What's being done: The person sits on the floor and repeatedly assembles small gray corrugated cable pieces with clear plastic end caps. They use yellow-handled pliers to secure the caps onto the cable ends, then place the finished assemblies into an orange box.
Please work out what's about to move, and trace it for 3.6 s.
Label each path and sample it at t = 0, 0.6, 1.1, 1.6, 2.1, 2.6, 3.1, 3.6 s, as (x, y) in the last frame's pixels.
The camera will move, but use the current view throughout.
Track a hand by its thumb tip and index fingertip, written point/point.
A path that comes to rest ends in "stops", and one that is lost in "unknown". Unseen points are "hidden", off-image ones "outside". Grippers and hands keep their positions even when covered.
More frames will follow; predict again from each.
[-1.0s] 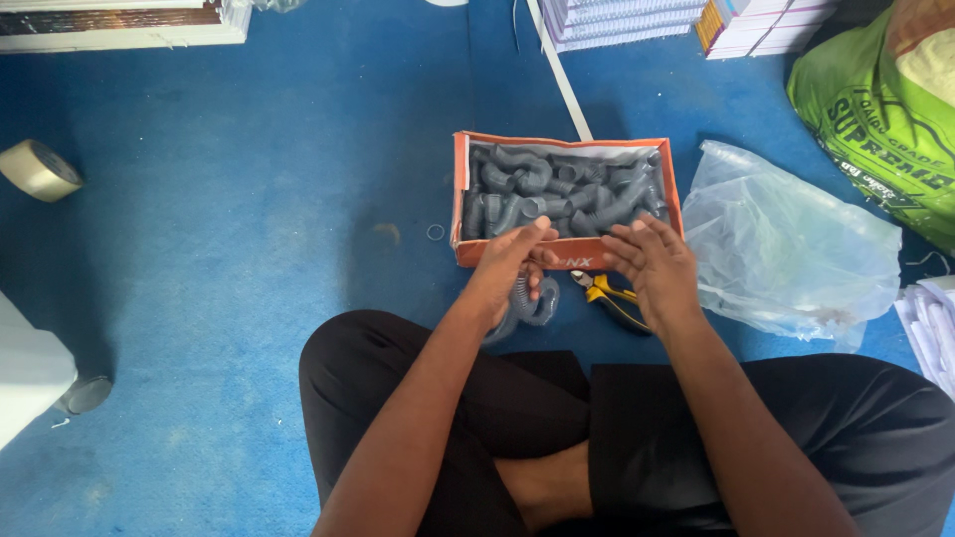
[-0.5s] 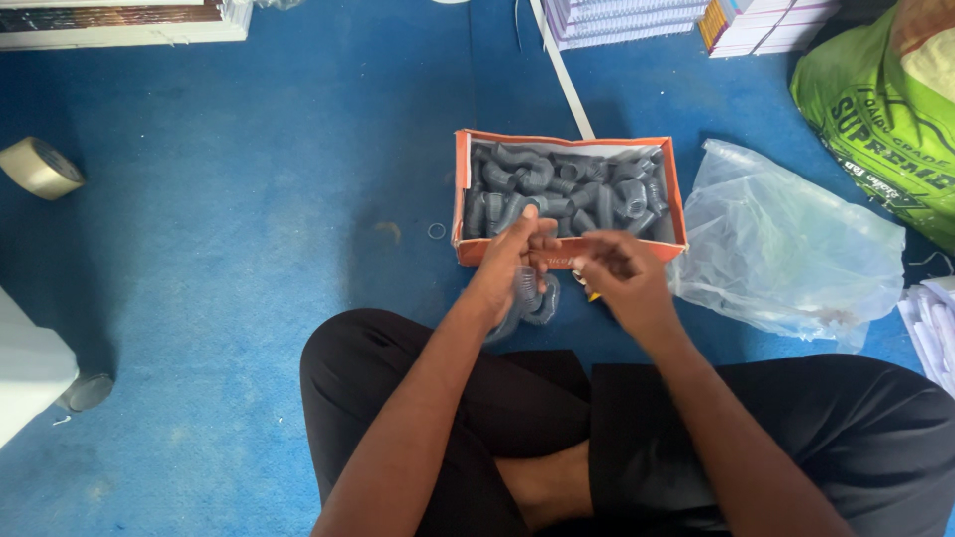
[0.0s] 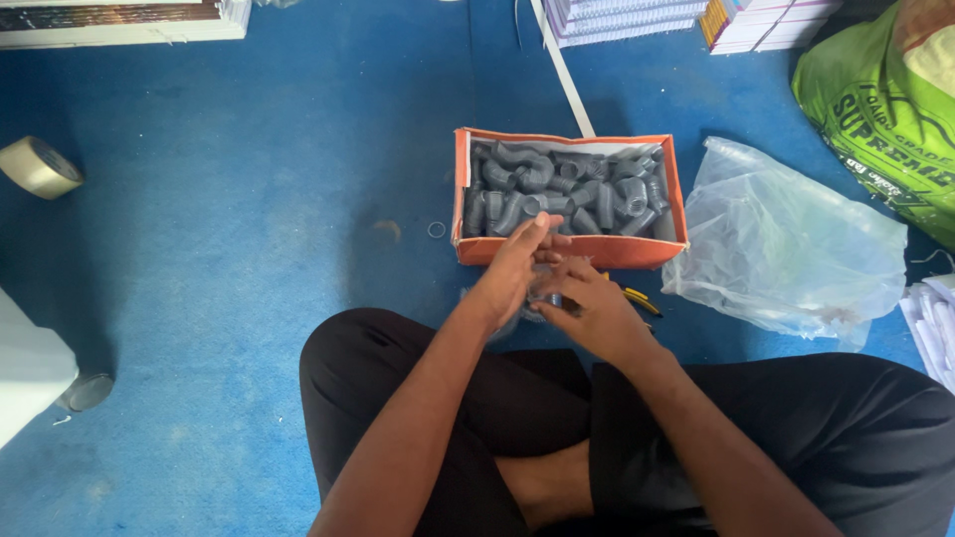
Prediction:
long gray corrugated coil piece: (534, 303) (549, 293) (563, 287) (579, 280) (587, 258) (553, 273) (552, 269) (541, 299)
left hand: (538, 217)/(563, 221) (541, 286)/(523, 263) (533, 294)/(530, 274) (534, 239)/(544, 224) (567, 273)/(556, 250) (557, 269)/(553, 231) (573, 268)/(564, 241) (557, 242)/(555, 234)
right hand: (533, 313)/(533, 292) (592, 258)/(597, 259) (637, 228)/(634, 237) (697, 212)/(679, 224) (693, 209)/(675, 225) (582, 258)/(576, 254) (587, 254)/(585, 241) (608, 248)/(614, 223)

